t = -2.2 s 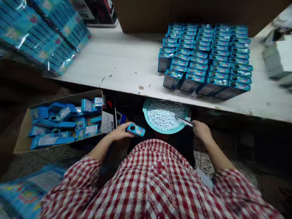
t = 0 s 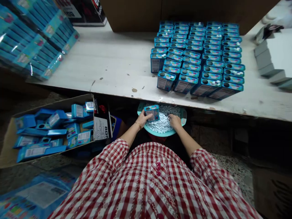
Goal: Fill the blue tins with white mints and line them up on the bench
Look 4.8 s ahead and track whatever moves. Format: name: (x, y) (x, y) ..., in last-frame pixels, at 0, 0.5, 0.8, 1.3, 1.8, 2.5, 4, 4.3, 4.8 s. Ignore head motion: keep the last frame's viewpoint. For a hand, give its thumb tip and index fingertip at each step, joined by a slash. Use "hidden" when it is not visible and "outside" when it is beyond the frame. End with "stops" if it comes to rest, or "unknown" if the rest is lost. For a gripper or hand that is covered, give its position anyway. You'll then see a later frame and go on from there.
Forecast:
metal scoop: (167, 116) (167, 110) (162, 109) (171, 108) (165, 115) (162, 111) (162, 111) (163, 113) (165, 114)
blue tin: (152, 113) (145, 110) (148, 111) (150, 109) (149, 111) (150, 112) (149, 111) stops
left hand: (153, 114)/(150, 110) (146, 115)/(143, 109) (151, 114)/(151, 107) (150, 114)/(148, 108) (150, 113)/(147, 108) (153, 115)/(153, 108) (152, 116)/(152, 108) (151, 115)/(152, 109) (149, 116)/(148, 109)
right hand: (169, 118)/(167, 117) (175, 113)/(173, 113) (175, 109)/(170, 110) (185, 110)/(181, 110) (167, 116)/(164, 115) (175, 111)/(170, 112) (174, 113)/(169, 111) (175, 113)/(170, 112) (178, 116)/(173, 114)

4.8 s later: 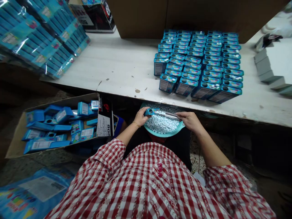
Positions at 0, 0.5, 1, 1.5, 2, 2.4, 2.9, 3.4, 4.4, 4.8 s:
metal scoop: (166, 114) (170, 116) (166, 120) (171, 118) (177, 122) (169, 118) (165, 114) (164, 112) (166, 117) (168, 114)
blue tin: (149, 112) (146, 88) (158, 71) stops
blue tin: (87, 133) (87, 133) (87, 133) (83, 126) (78, 116) (151, 116) (146, 111) (150, 111) (154, 113) (147, 111)
left hand: (150, 116)/(150, 109) (146, 93)/(143, 88) (140, 80)/(134, 70) unknown
right hand: (179, 117)/(173, 115) (179, 122)/(173, 118) (178, 126)/(170, 122) (178, 122)/(175, 114) (187, 125)/(183, 122) (172, 120)/(169, 119) (173, 118)/(170, 117) (176, 112)/(171, 112) (167, 119)/(165, 118) (176, 116)/(173, 116)

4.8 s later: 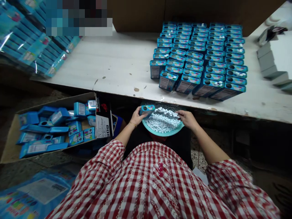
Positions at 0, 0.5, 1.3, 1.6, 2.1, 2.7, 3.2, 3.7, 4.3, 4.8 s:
metal scoop: (168, 113) (161, 109) (166, 116) (165, 114) (163, 110) (164, 110) (167, 117) (164, 112) (168, 110) (177, 120)
blue tin: (147, 110) (149, 111) (156, 112) (146, 110) (149, 111) (150, 111) (154, 113) (148, 112) (149, 113) (148, 83)
left hand: (147, 114)/(145, 108) (151, 115)/(151, 108) (155, 114)/(152, 110) (146, 113)/(143, 108) (152, 115)/(152, 109) (152, 116)/(151, 109) (153, 115)/(151, 109) (151, 115)/(150, 109) (148, 117)/(147, 110) (147, 87)/(145, 80)
right hand: (177, 115)/(173, 114) (175, 110)/(169, 110) (169, 119)/(166, 117) (174, 117)/(171, 116) (177, 112)/(171, 111) (178, 110)/(173, 111) (170, 119)/(167, 117) (175, 114)/(170, 113) (181, 112)/(175, 110) (186, 125)/(182, 123)

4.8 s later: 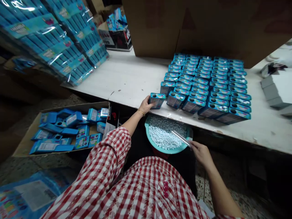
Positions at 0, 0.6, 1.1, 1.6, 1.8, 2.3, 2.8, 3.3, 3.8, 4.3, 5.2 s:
metal scoop: (181, 138) (174, 138) (170, 135) (171, 138) (172, 136) (178, 135) (183, 139) (170, 132) (169, 130) (169, 126) (174, 135)
blue tin: (157, 100) (163, 93) stops
blue tin: (104, 113) (104, 113) (104, 113) (91, 110) (99, 109) (135, 141) (133, 159) (134, 148) (150, 127) (157, 125) (155, 128)
left hand: (155, 103)/(154, 97) (141, 99)/(137, 90) (100, 121)/(96, 116) (93, 110)/(87, 108) (100, 114)/(93, 109) (131, 137)/(132, 128) (126, 167)/(137, 152) (135, 148)/(136, 140) (149, 130)/(148, 123) (160, 129)/(161, 122) (155, 126)/(153, 122)
right hand: (191, 144)/(186, 142) (183, 143)/(179, 141) (175, 139)/(175, 137) (178, 143)/(176, 142) (177, 139)/(175, 138) (185, 140)/(182, 137) (193, 142)/(187, 139) (176, 137)/(171, 134) (176, 134)/(173, 132) (181, 128)/(176, 127) (181, 138)/(176, 135)

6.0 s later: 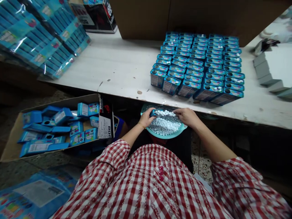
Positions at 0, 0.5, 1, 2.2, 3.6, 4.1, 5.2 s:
metal scoop: (166, 113) (171, 110) hidden (170, 115) (162, 115) (163, 114) (177, 122)
right hand: (177, 114)/(172, 113) (186, 116)/(179, 114) unknown

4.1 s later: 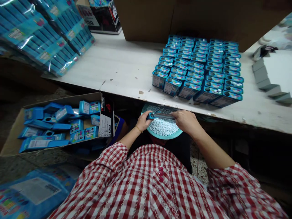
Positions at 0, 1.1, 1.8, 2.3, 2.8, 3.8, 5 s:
metal scoop: (163, 115) (177, 123) (168, 122) (168, 123) (171, 123) (169, 121) (170, 117)
blue tin: (151, 116) hidden (159, 85) stops
blue tin: (95, 120) (95, 120) (95, 120) (97, 124) (95, 129) (158, 121) (154, 115)
right hand: (178, 118)/(171, 116) (185, 128)/(180, 127) (173, 126)/(173, 124) (172, 126)/(172, 125) (178, 127)/(174, 125) (172, 124)/(169, 123) (179, 121)/(175, 120)

